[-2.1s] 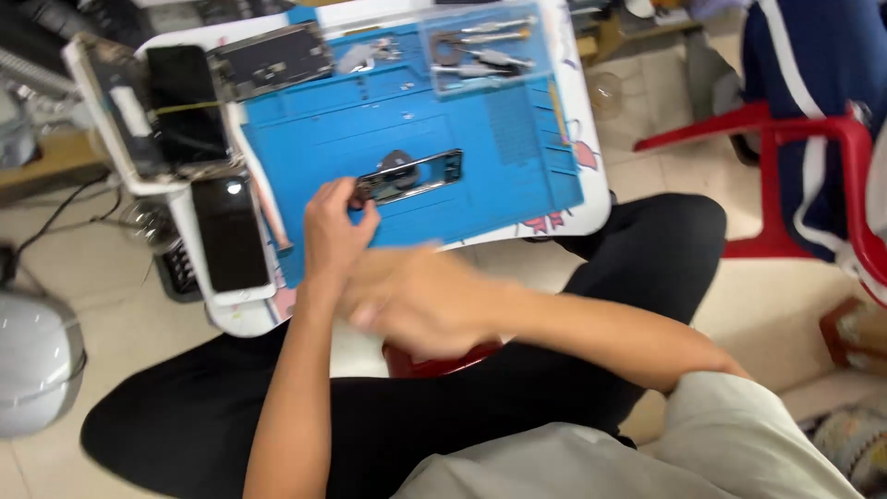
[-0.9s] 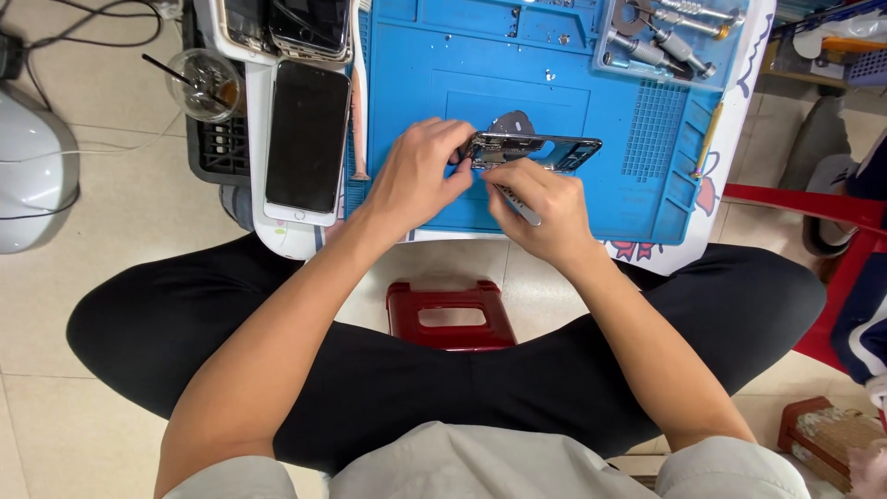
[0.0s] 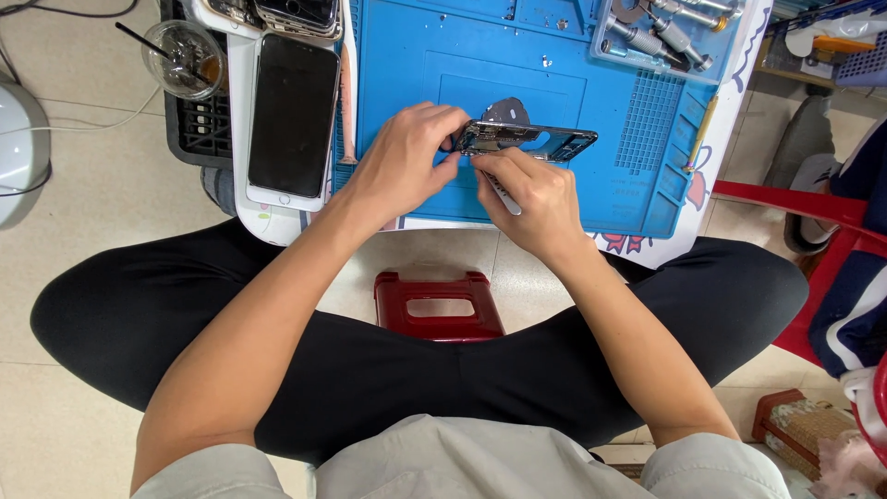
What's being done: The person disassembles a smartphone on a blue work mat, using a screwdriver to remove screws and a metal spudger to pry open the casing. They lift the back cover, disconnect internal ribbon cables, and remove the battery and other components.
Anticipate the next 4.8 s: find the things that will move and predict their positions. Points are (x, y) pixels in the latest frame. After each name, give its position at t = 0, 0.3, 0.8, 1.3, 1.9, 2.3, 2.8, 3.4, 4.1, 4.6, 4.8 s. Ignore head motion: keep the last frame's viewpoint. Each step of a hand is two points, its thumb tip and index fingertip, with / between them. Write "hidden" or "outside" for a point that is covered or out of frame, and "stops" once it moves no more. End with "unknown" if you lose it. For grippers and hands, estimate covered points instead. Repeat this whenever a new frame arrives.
metal tweezers: (502, 193) (505, 190) (523, 170) (518, 171) (518, 170) (518, 170) (597, 192) (585, 143) stops
gray precision screwdriver: (674, 36) (674, 36) (674, 36) (674, 36) (674, 36) (674, 36) (674, 36) (674, 36) (673, 33) (710, 44) (565, 133)
right hand: (483, 171)/(472, 166) (484, 170)/(473, 166) (495, 162)/(492, 158) (491, 160)/(490, 156) (490, 162)/(487, 158) (489, 162)/(485, 157) (564, 173)/(559, 172) (612, 164)/(595, 146) (681, 46)/(696, 32) (730, 29)/(721, 35) (593, 107)/(581, 113)

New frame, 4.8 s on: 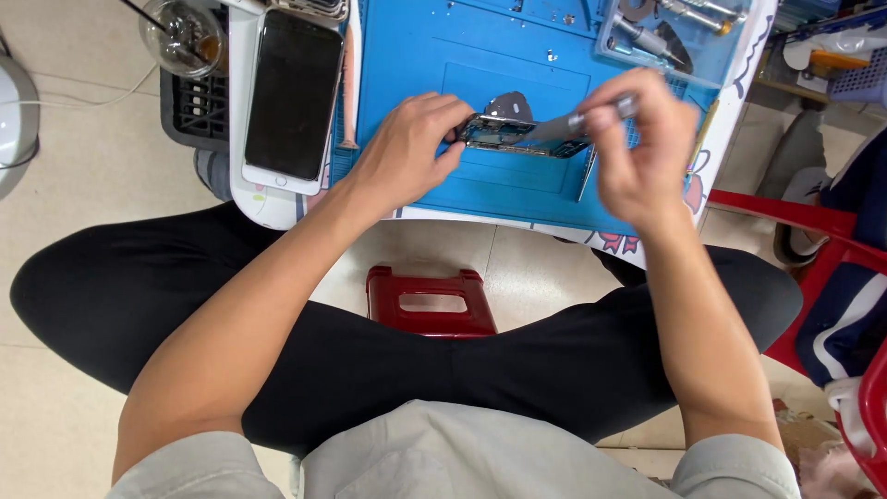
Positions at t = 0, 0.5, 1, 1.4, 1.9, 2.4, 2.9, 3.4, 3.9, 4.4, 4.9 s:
opened smartphone chassis: (521, 136) (496, 130) (493, 128) (492, 129) (480, 130) (478, 134) (473, 131) (469, 134) (465, 131) stops
gray precision screwdriver: (572, 125) (504, 139) (505, 139) (503, 140) (494, 133) (483, 137) (488, 137) (468, 138) hidden hidden hidden
left hand: (461, 142)/(466, 137) (458, 144)/(471, 135) (460, 144)/(466, 139) (460, 145)/(460, 142) (460, 143)/(461, 141) (459, 141)/(451, 143) stops
right hand: (600, 101)/(588, 107) (493, 135)/(501, 129) (491, 137)/(502, 132) (490, 136)/(502, 133) (479, 123)/(482, 123) (462, 126)/(477, 125) (474, 121)/(487, 123) (471, 114)/(471, 124) (461, 116)/(468, 120) (468, 108)/(462, 112) (476, 108)/(467, 107)

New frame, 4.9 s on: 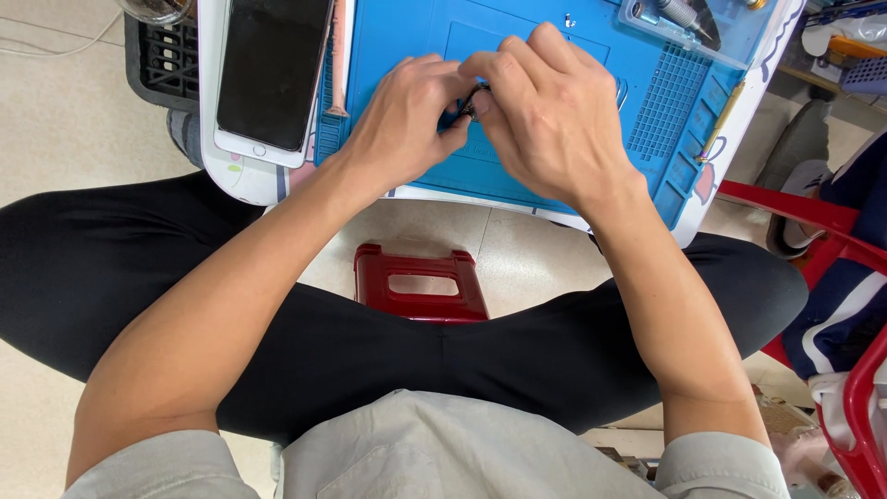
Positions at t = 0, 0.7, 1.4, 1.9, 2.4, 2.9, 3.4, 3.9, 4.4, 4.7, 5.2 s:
opened smartphone chassis: (468, 105) (461, 109) (461, 109) (466, 105) (538, 108) (543, 109) (539, 102) (536, 104) (529, 119) stops
gray precision screwdriver: hidden hidden hidden hidden (606, 103) (750, 10) (731, 4) (729, 12) stops
left hand: (461, 111)/(458, 115) (460, 111)/(457, 113) (459, 111)/(454, 115) (460, 112)/(460, 112) (473, 120)/(497, 84) (481, 114)/(490, 92) (488, 113)/(497, 77) (500, 111)/(521, 59) (491, 117)/(513, 80) (499, 120)/(517, 79) (501, 116)/(518, 79)
right hand: (490, 76)/(480, 74) (488, 69)/(476, 78) (478, 71)/(488, 91) (488, 72)/(479, 79) (610, 92)/(600, 85) (765, 24)/(761, 2) (740, 25)/(734, 5) (516, 137)/(522, 131) (510, 136)/(516, 138) stops

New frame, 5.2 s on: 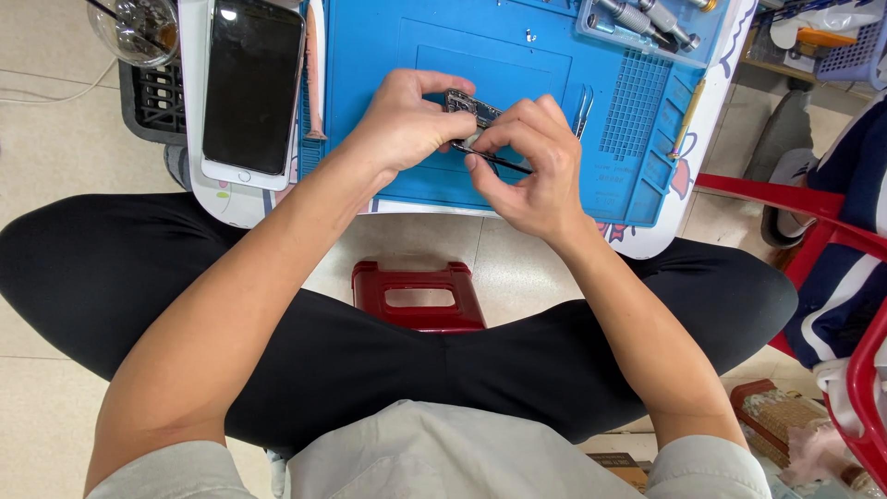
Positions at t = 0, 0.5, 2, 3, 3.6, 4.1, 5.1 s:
opened smartphone chassis: (489, 130) (500, 132) (471, 157) (475, 155) (480, 158) (477, 152) (482, 144)
left hand: (465, 131)/(481, 96) (461, 126)/(474, 83) (457, 173)/(459, 124) (462, 161)/(457, 151) (448, 152)/(464, 125) (464, 145)/(469, 104) (473, 130)/(472, 98)
right hand: (469, 150)/(478, 154) (501, 144)/(508, 124) (494, 139)/(497, 134) (496, 127)/(482, 123) (485, 164)/(481, 130) (482, 163)/(480, 119) (491, 153)/(491, 120)

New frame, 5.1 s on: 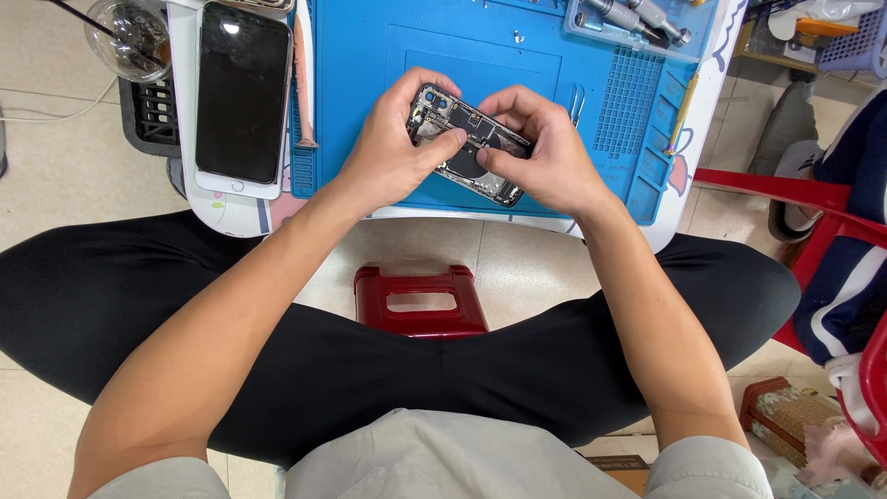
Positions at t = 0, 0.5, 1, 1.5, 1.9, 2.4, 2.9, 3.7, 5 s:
opened smartphone chassis: (471, 146) (473, 147) (486, 151) stops
left hand: (461, 132)/(459, 100) (464, 134)/(459, 101) (473, 148)/(469, 99) (473, 140)/(461, 100) (473, 136)/(460, 98) (474, 146)/(465, 102) (477, 140)/(465, 105) (479, 142)/(477, 108) (480, 142)/(471, 110)
right hand: (481, 155)/(479, 121) (484, 154)/(480, 120) (499, 154)/(499, 125) (494, 161)/(494, 127) (493, 158)/(499, 133) (500, 157)/(502, 136) (499, 158)/(501, 134) (497, 144)/(504, 132) (492, 153)/(500, 136)

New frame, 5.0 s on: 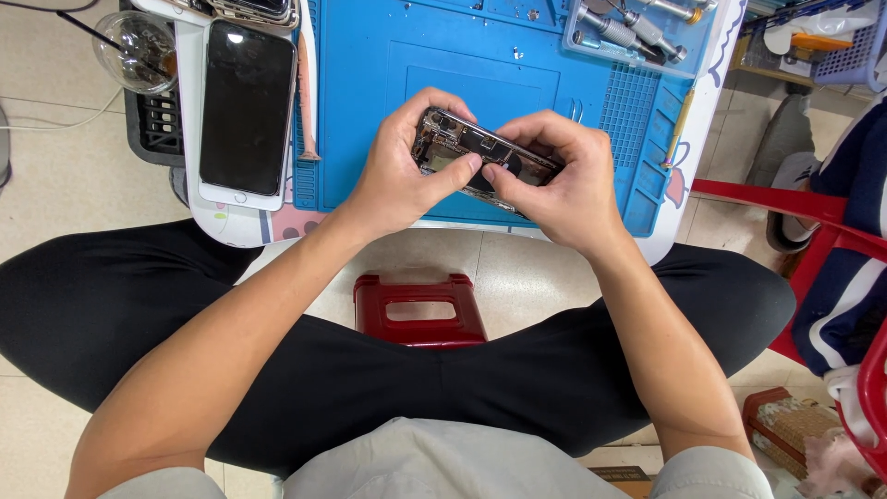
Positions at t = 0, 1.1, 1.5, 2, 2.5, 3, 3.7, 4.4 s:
opened smartphone chassis: (485, 161) (483, 128) (482, 140) (486, 147) (480, 152) (472, 155) (473, 164) (474, 172)
left hand: (478, 157)/(469, 125) (477, 133)/(470, 115) (476, 142)/(479, 120) (478, 157)/(482, 131) (479, 167)/(474, 114) (470, 163)/(468, 111) (476, 163)/(473, 121) (472, 174)/(476, 131)
right hand: (489, 167)/(497, 150) (493, 140)/(507, 120) (503, 127)/(495, 127) (498, 140)/(501, 135) (492, 148)/(489, 146) (487, 148)/(482, 142) (484, 159)/(493, 135) (486, 171)/(497, 152)

